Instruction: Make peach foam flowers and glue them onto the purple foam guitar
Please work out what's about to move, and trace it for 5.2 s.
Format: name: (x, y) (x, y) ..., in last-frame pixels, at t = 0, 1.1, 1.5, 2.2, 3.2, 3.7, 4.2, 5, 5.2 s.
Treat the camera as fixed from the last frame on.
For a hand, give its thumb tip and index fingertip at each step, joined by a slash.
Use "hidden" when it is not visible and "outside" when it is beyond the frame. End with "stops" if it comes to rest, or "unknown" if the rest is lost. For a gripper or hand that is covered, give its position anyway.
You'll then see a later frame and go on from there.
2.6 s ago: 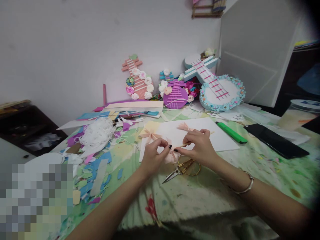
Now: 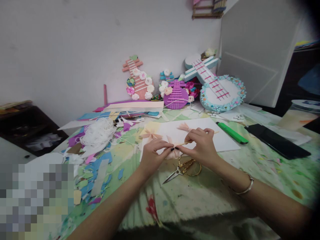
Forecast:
peach foam flower: (174, 153) (174, 154) (173, 154) (169, 151) (165, 155) (164, 154) (170, 156) (169, 158) (169, 158)
thin wooden stick: (192, 141) (194, 141) (194, 140) (192, 136) (189, 139) (212, 127) (178, 136) (174, 138) (173, 137)
left hand: (173, 148)/(175, 147) (172, 149)/(172, 150) (171, 148)/(174, 148) (166, 147)/(170, 146) (167, 150)/(167, 148) (165, 149)/(166, 147) (171, 151)/(169, 140) (165, 145)/(166, 145) (164, 148)/(166, 140)
right hand: (179, 145)/(188, 145) (179, 144)/(188, 145) (178, 145)/(186, 144) (185, 136)/(186, 130) (183, 140)/(189, 143) (198, 126)/(205, 130) (174, 140)/(172, 141) (172, 148)/(172, 147) (172, 148)/(172, 147)

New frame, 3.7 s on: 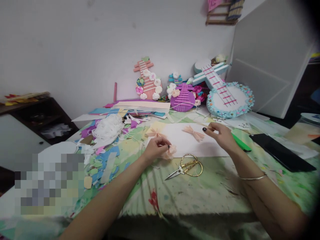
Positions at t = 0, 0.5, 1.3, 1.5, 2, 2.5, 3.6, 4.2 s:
peach foam flower: (169, 153) (174, 155) (173, 158) (173, 157) (174, 159) (170, 159) stops
thin wooden stick: (216, 132) (183, 137) (179, 139) (177, 138) (178, 140) (178, 140) stops
left hand: (170, 148)/(170, 147) (176, 151)/(174, 141) (169, 145)/(171, 145) (168, 147)/(171, 140) (172, 146)/(172, 143) (171, 147)/(169, 146) stops
right hand: (202, 130)/(209, 135) (178, 141)/(176, 142) (176, 148)/(176, 148) (176, 148)/(176, 148) (176, 149)/(175, 148) (173, 151)/(173, 146) (172, 147)/(172, 147) (173, 146)/(175, 146)

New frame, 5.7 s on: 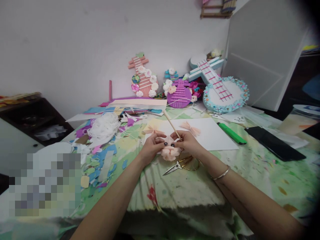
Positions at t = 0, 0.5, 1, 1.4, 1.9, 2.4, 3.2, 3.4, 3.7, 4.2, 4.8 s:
thin wooden stick: (177, 133) (177, 133) (176, 133) (175, 134) (179, 140) (178, 139) (178, 140) (178, 140) (178, 139) (180, 139) (182, 140)
right hand: (173, 145)/(171, 139) (174, 145)/(171, 140) (173, 146)/(171, 140) (176, 135)/(171, 137) (179, 140)/(171, 140) stops

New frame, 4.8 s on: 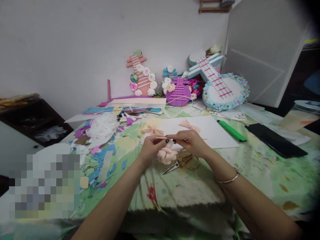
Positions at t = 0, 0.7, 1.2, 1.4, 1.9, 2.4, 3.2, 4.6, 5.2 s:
right hand: (177, 140)/(167, 137) (175, 140)/(171, 140) (175, 141)/(176, 144) stops

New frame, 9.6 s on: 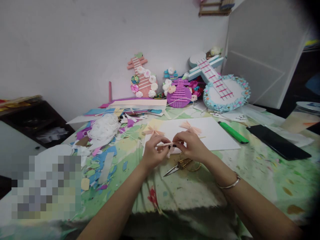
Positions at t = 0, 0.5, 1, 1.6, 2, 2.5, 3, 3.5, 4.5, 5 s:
peach foam flower: (170, 150) (164, 146) (160, 146) (166, 147) (168, 149) (168, 153) stops
thin wooden stick: (182, 142) (184, 136) (191, 138) (187, 138) (187, 142) (186, 145) (188, 145) (185, 142) (188, 138) (189, 138)
left hand: (168, 146)/(170, 145) (164, 141)/(163, 137) (159, 139)/(158, 134) (165, 141)/(164, 137) (168, 145)/(167, 140) (170, 147)/(170, 144) (172, 147)/(172, 144) (169, 144)/(168, 140) stops
right hand: (176, 144)/(175, 145) (184, 137)/(179, 139) (190, 140)/(181, 136) (176, 142)/(176, 139) (173, 145)/(173, 143) (171, 150)/(173, 147) (172, 150)/(176, 149) (176, 144)/(175, 144) (179, 140)/(173, 140) (180, 141)/(167, 139)

